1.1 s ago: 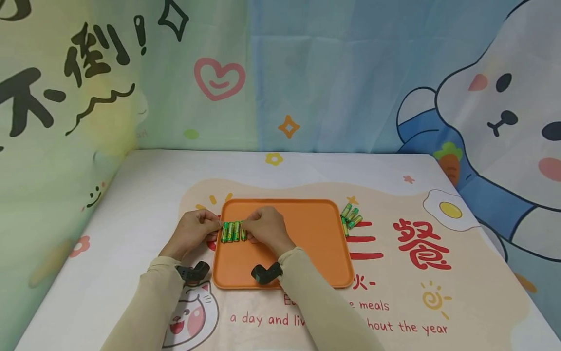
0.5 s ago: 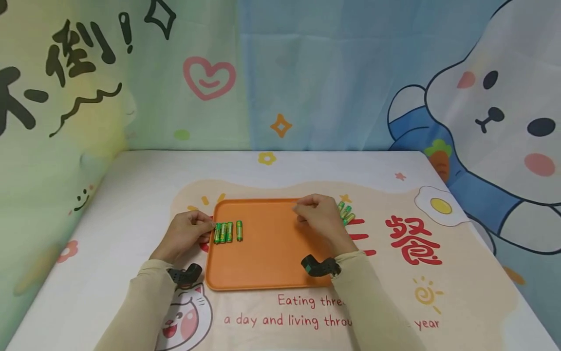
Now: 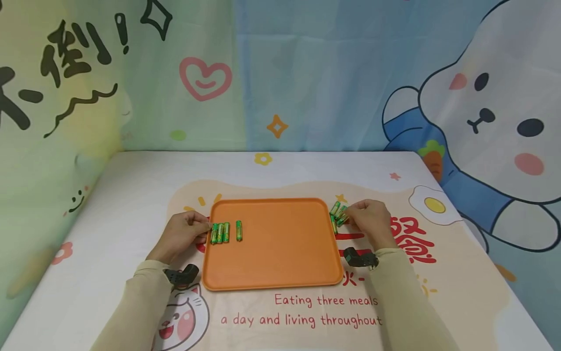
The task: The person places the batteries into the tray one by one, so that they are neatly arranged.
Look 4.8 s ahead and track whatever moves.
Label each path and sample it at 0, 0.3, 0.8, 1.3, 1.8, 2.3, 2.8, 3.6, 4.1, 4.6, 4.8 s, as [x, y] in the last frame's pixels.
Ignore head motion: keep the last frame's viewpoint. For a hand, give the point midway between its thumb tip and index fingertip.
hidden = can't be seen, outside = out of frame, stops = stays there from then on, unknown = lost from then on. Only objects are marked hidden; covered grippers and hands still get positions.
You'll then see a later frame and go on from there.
green AA battery: [342, 220] [340, 222] [340, 226] [340, 225] [323, 220] [307, 219] [297, 220] [284, 221] [276, 223] [269, 223] [266, 224]
right hand: [352, 210] [350, 215] [347, 222] [346, 218] [328, 214] [312, 214] [302, 215] [289, 215] [281, 218] [275, 217] [272, 218]

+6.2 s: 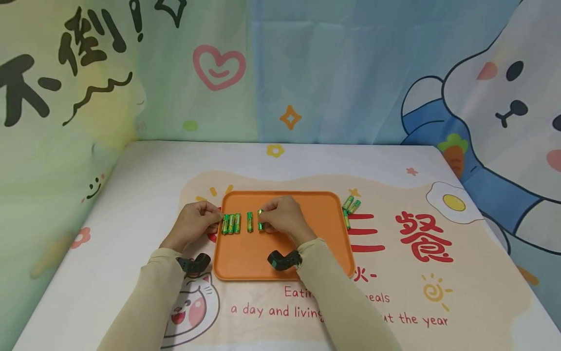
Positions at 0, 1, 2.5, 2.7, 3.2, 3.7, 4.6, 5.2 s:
right hand: [267, 214] [259, 217] [296, 204] [315, 200] [352, 207] [353, 218] [355, 226] [342, 214]

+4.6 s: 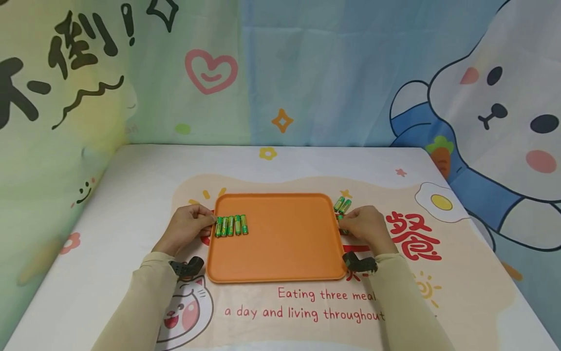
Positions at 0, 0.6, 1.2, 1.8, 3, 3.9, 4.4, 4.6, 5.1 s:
green AA battery: [340, 223] [329, 216] [309, 218] [298, 218] [278, 215] [266, 217] [259, 218] [256, 219] [253, 222]
right hand: [346, 226] [334, 214] [314, 216] [304, 216] [285, 214] [273, 216] [266, 217] [265, 218] [260, 220]

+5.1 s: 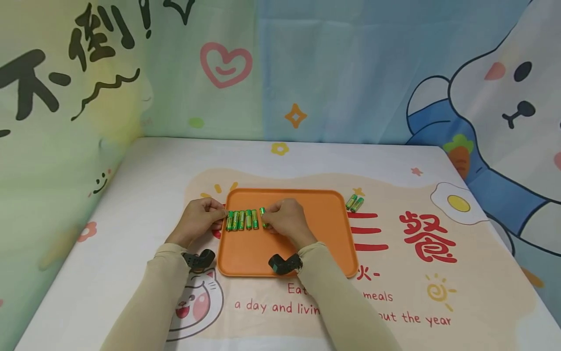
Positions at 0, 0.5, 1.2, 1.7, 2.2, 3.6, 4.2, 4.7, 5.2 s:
green AA battery: [358, 204] [358, 204] [358, 204] [358, 204] [358, 204] [356, 209] [357, 214] [341, 208] [322, 212]
right hand: [271, 216] [271, 221] [271, 221] [282, 205] [360, 195] [362, 212] [360, 214] [346, 208] [326, 210]

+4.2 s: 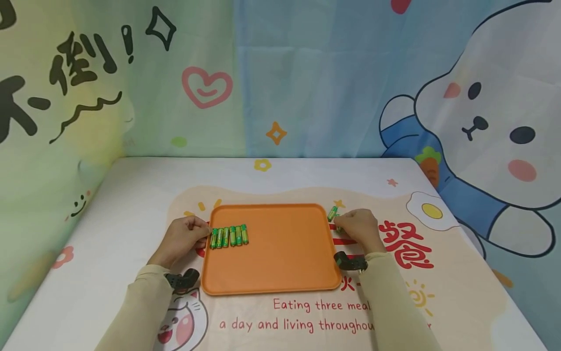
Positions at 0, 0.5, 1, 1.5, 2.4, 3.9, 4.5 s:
green AA battery: [337, 223] [322, 218] [304, 223] [290, 224] [270, 228] [255, 230] [252, 231]
right hand: [342, 224] [328, 219] [309, 221] [295, 222] [277, 226] [262, 228] [259, 231]

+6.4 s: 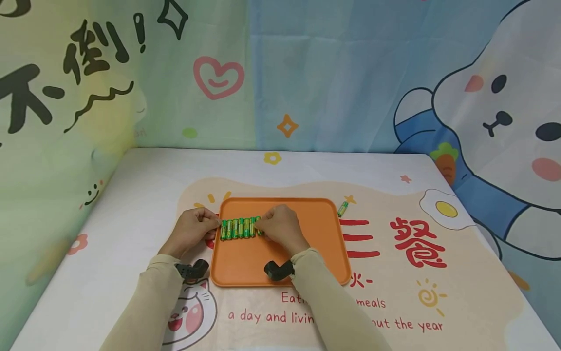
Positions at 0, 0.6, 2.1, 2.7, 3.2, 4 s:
green AA battery: [343, 209] hidden [345, 213] [339, 213] [331, 213] [313, 218]
right hand: [268, 227] [326, 197] [349, 212] [344, 209] [335, 208] [317, 213]

